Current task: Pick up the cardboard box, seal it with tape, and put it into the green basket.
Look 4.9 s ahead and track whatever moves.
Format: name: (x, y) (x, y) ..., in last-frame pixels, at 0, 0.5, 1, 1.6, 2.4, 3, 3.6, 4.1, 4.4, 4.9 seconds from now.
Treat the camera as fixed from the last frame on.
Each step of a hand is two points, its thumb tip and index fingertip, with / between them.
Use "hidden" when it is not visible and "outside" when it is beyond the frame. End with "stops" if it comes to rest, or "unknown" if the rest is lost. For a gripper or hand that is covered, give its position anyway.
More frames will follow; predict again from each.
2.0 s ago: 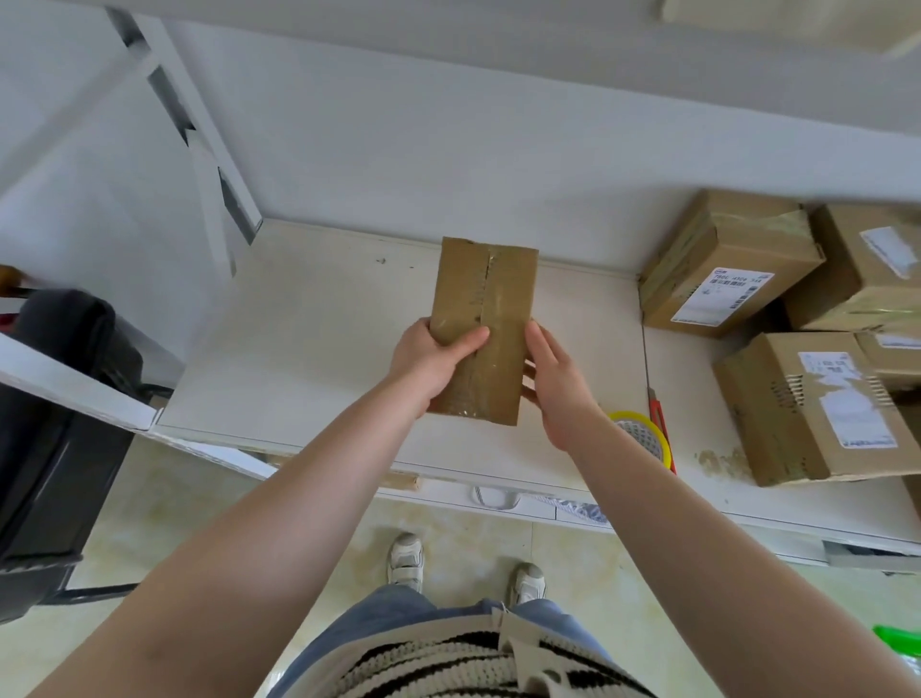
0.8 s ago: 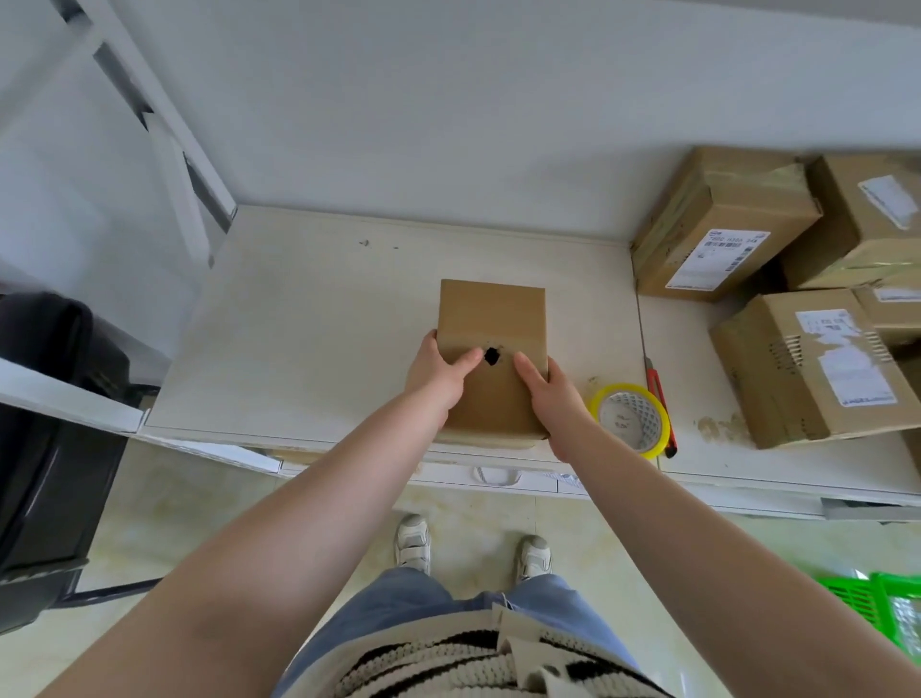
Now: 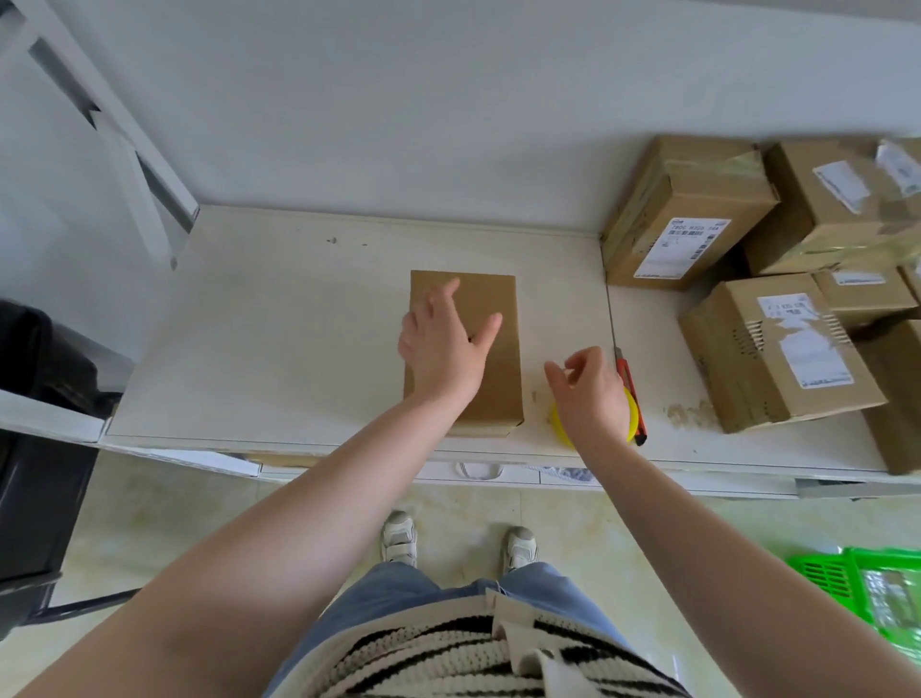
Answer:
yellow tape roll: (596, 417) (590, 375) (514, 300) (485, 288) (513, 302) (497, 322) (498, 323) (515, 331) (556, 344) (550, 358)
left hand: (490, 309)/(446, 278) (532, 335)/(516, 295) (492, 267)/(481, 252) (454, 288)/(443, 290) (397, 292)/(392, 287) (405, 334)/(399, 336) (397, 325)/(389, 336) (407, 323)/(397, 352) stops
right hand: (550, 362)/(568, 368) (586, 367)/(585, 369) (531, 302)/(513, 292) (484, 290)/(493, 284) (482, 267)/(525, 287) (464, 294)/(504, 303) (464, 293)/(501, 303) (470, 300)/(523, 312) (502, 315)/(556, 330) (503, 329)/(545, 347)

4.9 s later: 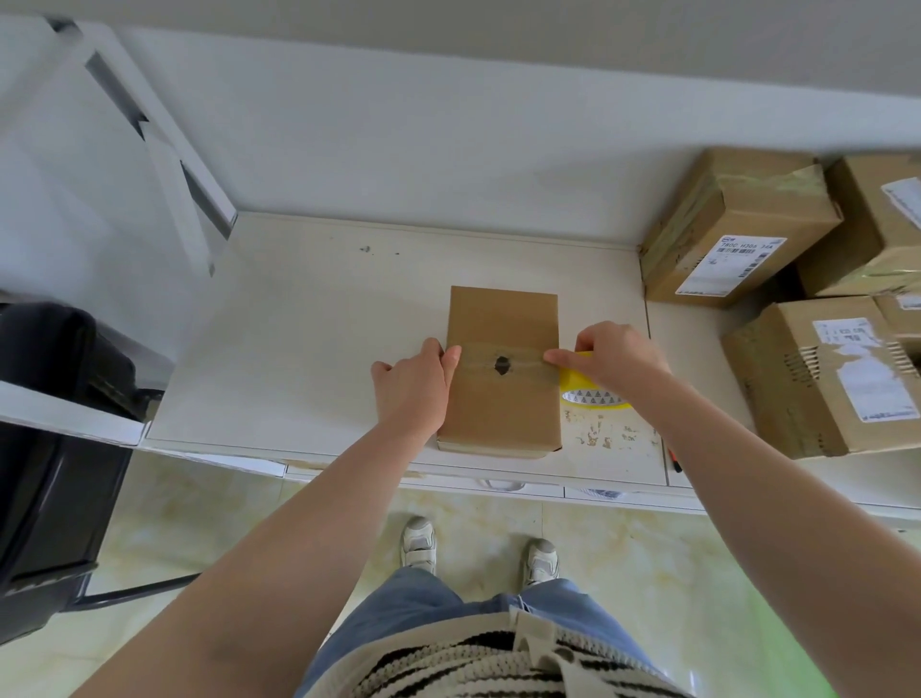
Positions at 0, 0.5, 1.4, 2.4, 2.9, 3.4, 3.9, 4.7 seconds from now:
yellow tape roll: (596, 384) (596, 385) (593, 388) (594, 388) (609, 388) (598, 391) (620, 390) (596, 391)
red utility knife: (673, 456) (673, 456) (673, 456) (673, 456) (673, 456) (673, 456) (687, 433) (609, 367)
left hand: (443, 340)/(434, 369) (445, 332)/(425, 379) (548, 330)/(524, 283) (534, 341)/(508, 292) (557, 356)/(508, 292) (560, 353)/(521, 289) (687, 373)/(670, 351) (551, 344)/(515, 299)
right hand: (542, 348)/(584, 367) (536, 356)/(577, 364) (544, 353)/(578, 367) (536, 355)/(579, 370) (565, 362)/(607, 376) (564, 363)/(594, 371) (676, 396)/(691, 405) (580, 350)/(580, 344)

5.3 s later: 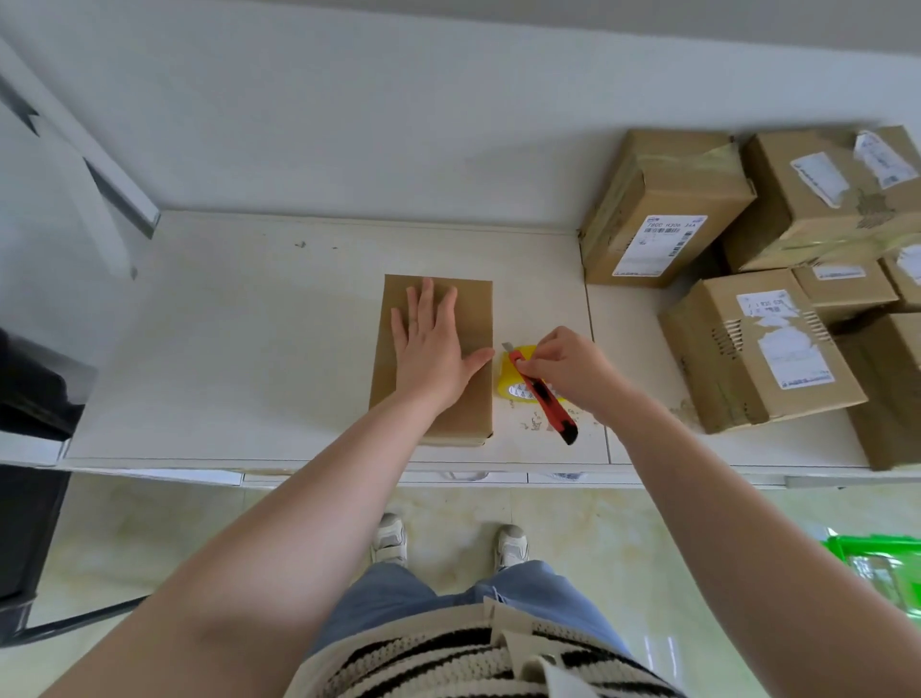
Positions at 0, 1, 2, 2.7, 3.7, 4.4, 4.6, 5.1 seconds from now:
yellow tape roll: (527, 374) (527, 374) (538, 381) (542, 339) (496, 334) (526, 337) (538, 335) (551, 366)
red utility knife: (543, 394) (602, 384) (587, 407) stops
left hand: (486, 342)/(445, 283) (486, 344)/(446, 284) (485, 344)/(446, 283) (522, 303)/(513, 301) (485, 274)/(475, 272) (510, 270)/(494, 289) (525, 266)/(509, 289) (500, 297)/(479, 270)
right hand: (515, 362)/(533, 382) (605, 360)/(598, 377) (513, 361)/(510, 361) (547, 308)/(528, 288) (504, 281)/(499, 286) (550, 271)/(547, 254) (565, 299)/(540, 305) (581, 349)/(580, 351)

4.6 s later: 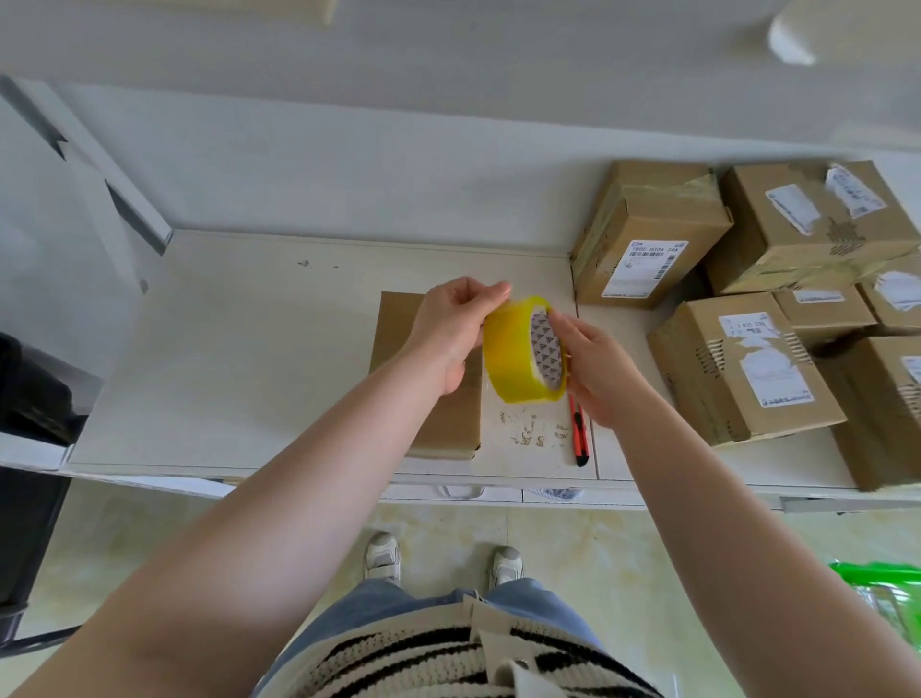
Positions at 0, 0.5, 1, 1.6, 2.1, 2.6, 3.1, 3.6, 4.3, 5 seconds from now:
small cardboard box with a hole: (426, 374) (426, 374) (425, 372) (423, 371) (423, 371) (411, 368) (363, 363) (399, 373) (393, 381) (393, 381)
yellow tape roll: (524, 350) (539, 381) (528, 391) (528, 391) (528, 391) (528, 391) (528, 391) (528, 391) (528, 391) (483, 327)
left hand: (510, 285)/(495, 305) (489, 314)/(470, 288) (422, 350)/(369, 347) (450, 331)/(421, 280) (456, 338)/(437, 287) (366, 334)/(343, 347) (396, 331)/(334, 326) (429, 356)/(358, 334) (422, 350)/(336, 317) (475, 317)/(447, 267)
right hand: (549, 316)/(527, 322) (567, 365)/(567, 367) (465, 365)/(466, 367) (467, 355)/(470, 370) (473, 355)/(470, 370) (467, 353)/(456, 369) (429, 333)/(446, 340) (440, 341)/(441, 340) (480, 346)/(477, 353) (495, 356)/(486, 350)

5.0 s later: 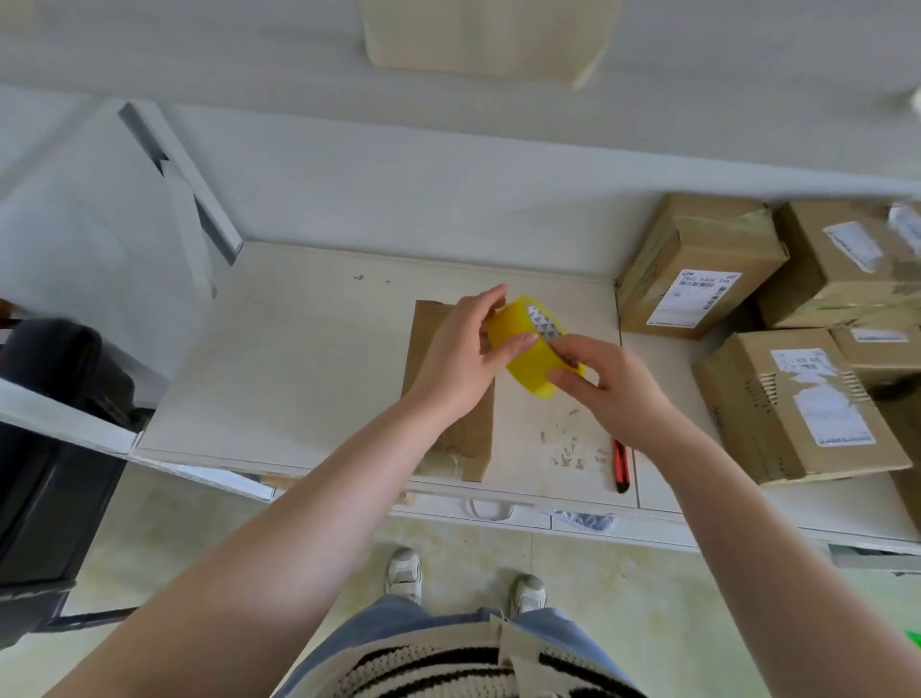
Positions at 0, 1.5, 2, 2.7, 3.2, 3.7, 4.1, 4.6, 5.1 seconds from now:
small cardboard box with a hole: (450, 389) (450, 389) (450, 389) (450, 389) (450, 389) (450, 389) (450, 389) (453, 387) (413, 383)
yellow tape roll: (532, 345) (566, 351) (565, 370) (576, 370) (566, 395) (548, 400) (540, 407) (536, 408) (490, 382)
left hand: (532, 335)/(505, 287) (513, 321)/(505, 325) (499, 302)/(496, 318) (503, 339)/(505, 329) (488, 340)/(477, 357) (475, 351)/(461, 364) (474, 361)/(451, 367) (488, 357)/(454, 363) (414, 340)/(386, 342)
right hand: (548, 373)/(540, 367) (525, 337)/(515, 317) (530, 329)/(525, 337) (531, 339)/(530, 344) (526, 342)/(541, 347) (500, 364)/(540, 375) (494, 371)/(529, 381) (496, 370)/(527, 385) (448, 334)/(489, 359)

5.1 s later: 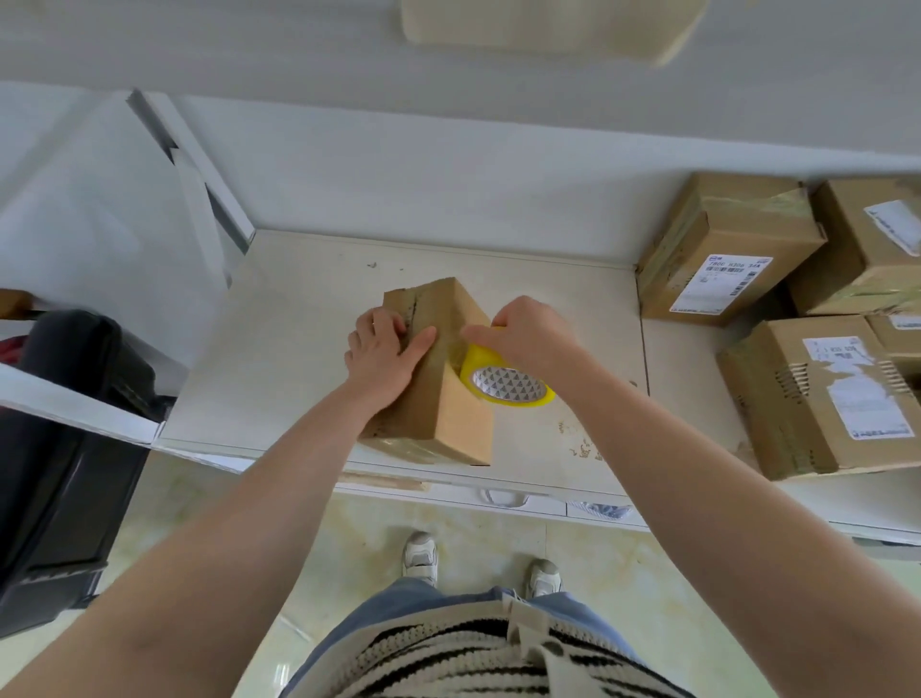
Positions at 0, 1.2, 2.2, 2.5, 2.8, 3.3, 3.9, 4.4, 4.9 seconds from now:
small cardboard box with a hole: (430, 374) (435, 377) (448, 379) (449, 377) (443, 380) (486, 374) (473, 373) (452, 371) (459, 369)
yellow tape roll: (508, 373) (485, 364) (536, 416) (540, 416) (538, 420) (540, 352) (573, 366) (551, 356) (545, 397)
left hand: (431, 331)/(402, 333) (408, 337)/(421, 357) (424, 345)/(423, 356) (463, 344)/(416, 299) (475, 351)/(425, 305) (485, 340)/(429, 329) (468, 334)/(432, 314) (433, 325)/(409, 328) (467, 337)/(429, 352)
right hand: (466, 324)/(508, 350) (437, 320)/(482, 344) (491, 375)/(525, 399) (492, 375)/(528, 397) (491, 374)/(529, 403) (489, 308)/(532, 332) (503, 333)/(563, 344) (491, 332)/(544, 339) (504, 359)/(527, 376)

